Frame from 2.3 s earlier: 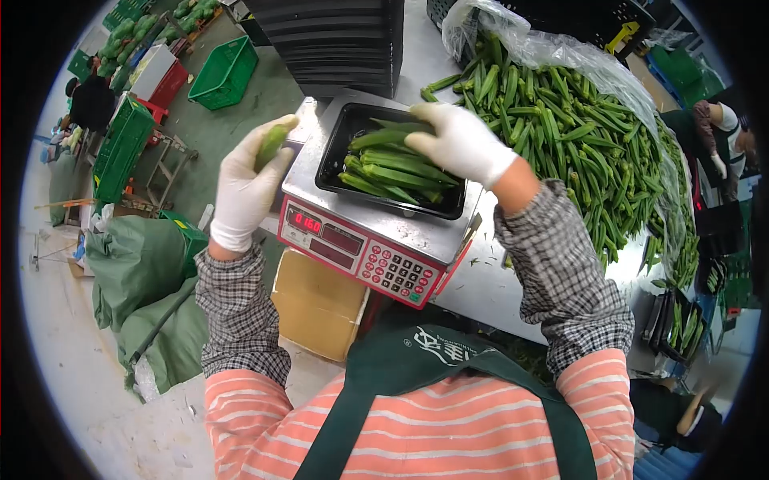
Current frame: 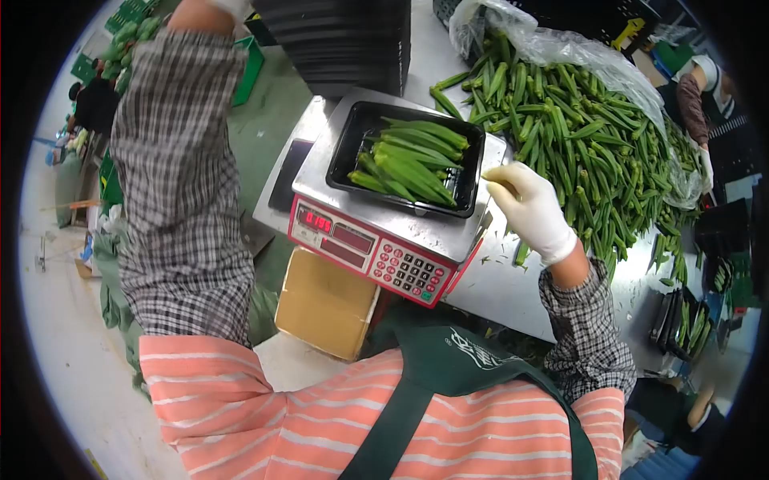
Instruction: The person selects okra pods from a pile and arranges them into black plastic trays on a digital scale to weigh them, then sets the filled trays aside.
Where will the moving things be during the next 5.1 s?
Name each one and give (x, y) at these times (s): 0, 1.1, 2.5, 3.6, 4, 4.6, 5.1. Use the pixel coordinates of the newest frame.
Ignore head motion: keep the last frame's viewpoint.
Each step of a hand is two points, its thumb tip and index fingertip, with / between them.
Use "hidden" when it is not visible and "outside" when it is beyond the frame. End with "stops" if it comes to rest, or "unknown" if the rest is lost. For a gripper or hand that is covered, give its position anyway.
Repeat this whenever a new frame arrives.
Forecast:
black plastic tray: (406, 160) (406, 160) (406, 160) (648, 319) stops
small bunch of okra pods: hidden (325, 24) hidden (533, 235) (600, 235) (553, 231) (587, 177)
green okra pod: hidden hidden hidden hidden hidden (610, 216) (597, 383)
left hand: outside (347, 42)/(348, 8) unknown
right hand: (491, 188)/(490, 177) (409, 173)/(421, 165) unknown

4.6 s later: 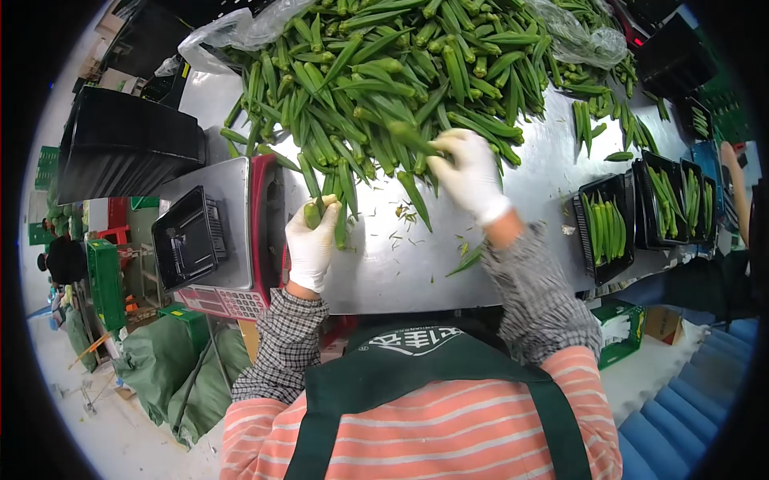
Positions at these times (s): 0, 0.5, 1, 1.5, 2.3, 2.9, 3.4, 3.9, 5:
small bunch of okra pods: (317, 211) (353, 113) (450, 252) (415, 149) (390, 213) (446, 134) (427, 205) (365, 191) (421, 170)
green okra pod: (411, 137) (569, 321) hidden hidden hidden hidden hidden hidden hidden
bunch of okra pods: hidden hidden hidden hidden hidden hidden (471, 164) (536, 196) (531, 209)
left hand: (338, 206)/(337, 198) (363, 118)/(355, 103) (458, 262)/(464, 246) (435, 159)/(423, 149) (407, 214)/(402, 204) (448, 141)/(432, 130) (427, 211)/(417, 181) (383, 197)/(375, 192) (418, 177)/(412, 170)
right hand: (437, 162)/(439, 150) (571, 337)/(572, 331) (493, 286)/(500, 252) (562, 276)/(569, 260) (461, 153)/(468, 145) (570, 292)/(576, 275) (480, 168)/(483, 145) (529, 205)/(535, 197) (530, 213)/(535, 199)

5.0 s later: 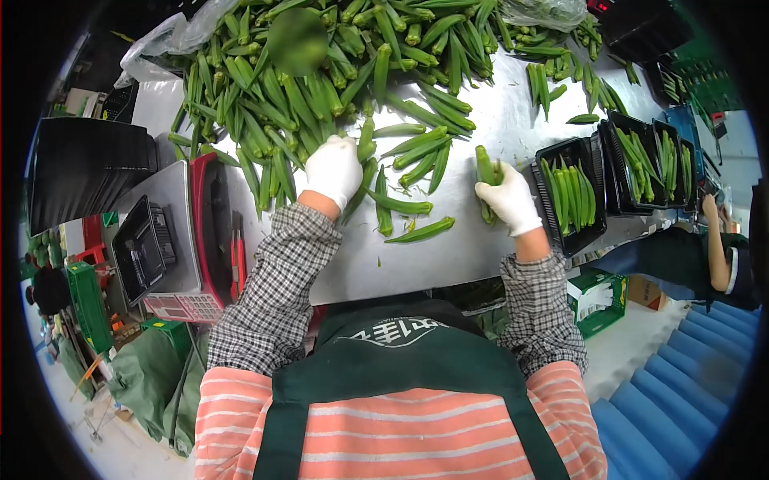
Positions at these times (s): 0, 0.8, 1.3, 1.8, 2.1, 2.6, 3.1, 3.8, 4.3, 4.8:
small bunch of okra pods: (364, 150) (379, 137) (413, 128) (370, 149) (267, 186) (151, 264) (160, 271) stops
bunch of okra pods: (487, 180) (479, 173) (455, 169) (425, 155) (327, 169) (147, 237) (154, 241) stops
pair of okra pods: hidden hidden hidden hidden hidden hidden hidden (316, 202) (286, 200) (281, 164)
left hand: (353, 157)/(347, 150) (381, 149)/(369, 138) (422, 142)/(412, 126) (386, 147)/(405, 124) (239, 200)/(272, 164) (111, 278)/(114, 259) (92, 327)/(88, 313) (112, 294)/(103, 278) (123, 308)/(115, 297) (123, 318)/(118, 307)
right hand: (479, 184)/(485, 168) (475, 165)/(471, 154) (458, 157)/(451, 147) (431, 155)/(417, 128) (294, 176)/(282, 147) (103, 268)/(113, 252) (206, 156)/(220, 144) (314, 204)/(333, 178) (292, 190)/(279, 174) (278, 178)/(291, 154)

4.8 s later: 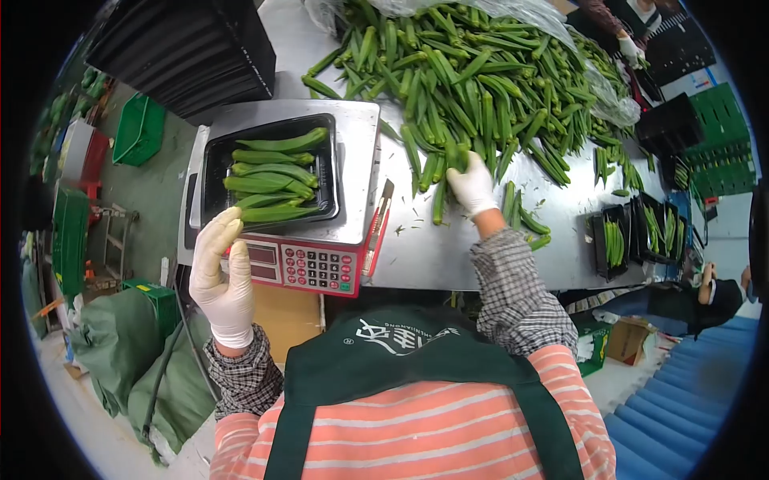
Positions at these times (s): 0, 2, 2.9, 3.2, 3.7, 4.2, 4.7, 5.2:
black plastic tray: (270, 173) (266, 178) (629, 238) (616, 242) (623, 227) stops
black plastic tray: hidden hidden (253, 168) (282, 186) stops
bunch of okra pods: (276, 170) (276, 170) (630, 238) (617, 242) (625, 229) stops
pair of okra pods: (457, 157) (349, 160) (639, 283) hidden hidden hidden hidden hidden
bunch of okra pods: hidden hidden hidden hidden hidden (524, 190) (508, 181) (409, 135)
left hand: (236, 242)/(235, 221) (146, 9)/outside (251, 238)/(261, 215) (316, 256)/(327, 205) (516, 205)/(505, 200) (521, 196)/(514, 190) (505, 189)/(497, 177) (425, 153)/(399, 145)
right hand: (455, 167)/(465, 153) (324, 175)/(335, 173) (629, 275)/(629, 272) (622, 271)/(617, 268) (589, 249)/(591, 244) (557, 243)/(558, 234) (549, 257)/(550, 247) (529, 192)/(529, 192)

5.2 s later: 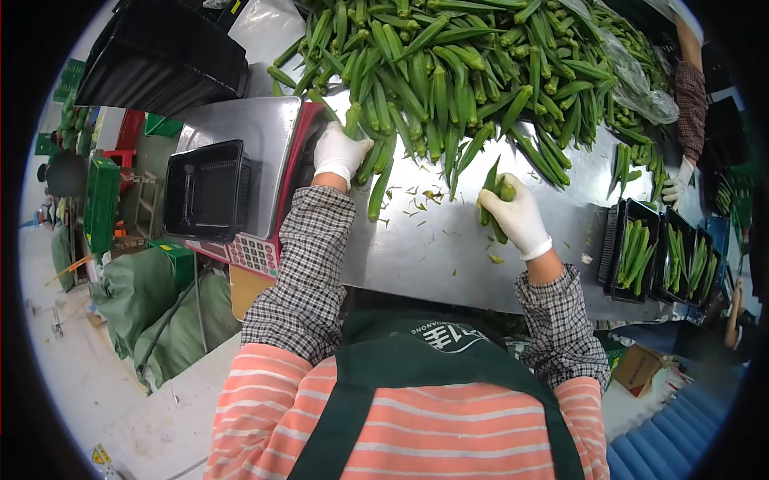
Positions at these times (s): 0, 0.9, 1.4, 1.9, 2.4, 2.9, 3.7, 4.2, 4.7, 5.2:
bunch of okra pods: (352, 122) (377, 151) (351, 159) (391, 186) (382, 183) (415, 191) (392, 211) (180, 186) (212, 208) (212, 208)
bunch of okra pods: (496, 194) (475, 177) (488, 189) (490, 187) (520, 221) (548, 274) (530, 261) (489, 169) (198, 153) (215, 170)
left hand: (367, 142)/(343, 134) (368, 169)/(355, 154) (357, 180)/(345, 166) (372, 200)/(370, 185) (386, 204)/(379, 184) (428, 214)/(430, 207) (404, 239)/(414, 220) (174, 198)/(169, 180) (127, 213)/(133, 178) (109, 227)/(128, 193)
right hand: (482, 193)/(487, 192) (479, 198)/(484, 185) (492, 198)/(501, 186) (503, 207)/(507, 191) (539, 249)/(543, 232) (560, 301)/(565, 290) (528, 278)/(539, 266) (478, 190)/(482, 174) (174, 184)/(180, 167) (331, 100)/(343, 90)

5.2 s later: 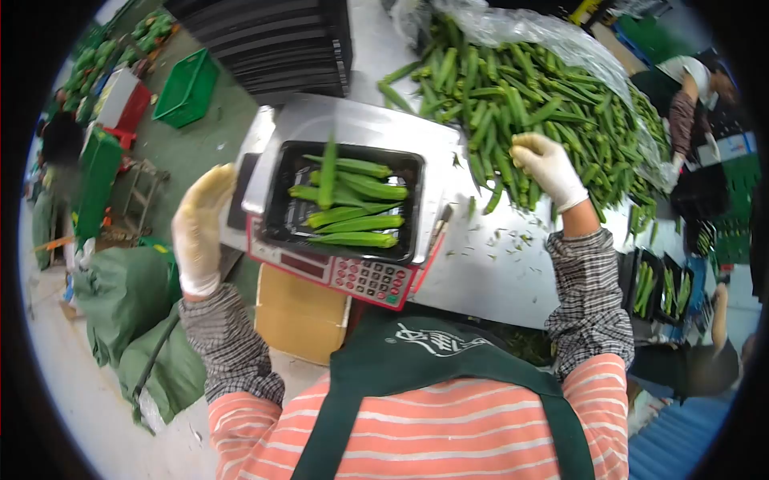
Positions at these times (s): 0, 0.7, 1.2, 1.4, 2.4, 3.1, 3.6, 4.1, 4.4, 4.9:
pair of okra pods: hidden hidden hidden (501, 183) (525, 200) (338, 188) stops
green okra pod: hidden hidden hidden hidden hidden hidden hidden (549, 234) (571, 363) hidden
left hand: (184, 210)/(218, 169) (338, 206)/(349, 175) (312, 208)/(315, 183) (300, 207)/(304, 184) (312, 203)/(314, 183) (267, 176)/(291, 151) (220, 191)/(245, 173) (232, 193)/(248, 179) (225, 119)/(233, 103) outside
right hand: (514, 153)/(511, 144) (505, 177)/(511, 167) (502, 187)/(509, 182) (490, 197)/(517, 176) (526, 210)/(521, 199) (401, 149)/(392, 120) (482, 171)/(491, 168) (563, 250)/(557, 246) (584, 363)/(582, 365) (549, 272)/(550, 264)

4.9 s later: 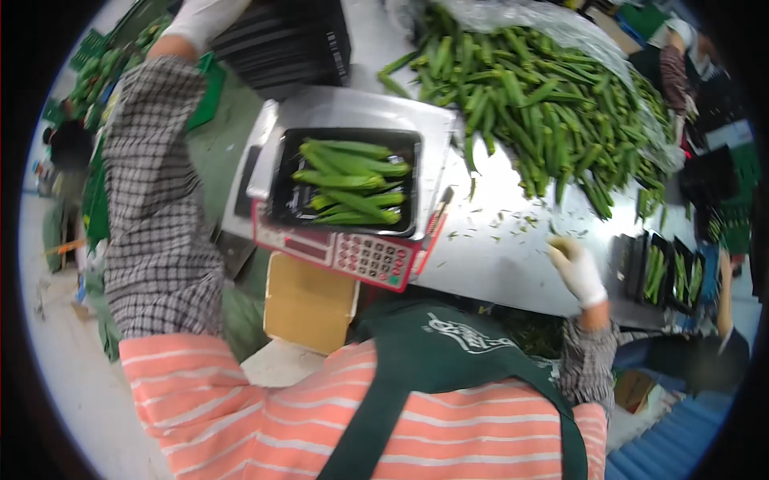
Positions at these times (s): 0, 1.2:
right hand: (553, 251)/(554, 244) (568, 259)/(564, 269)

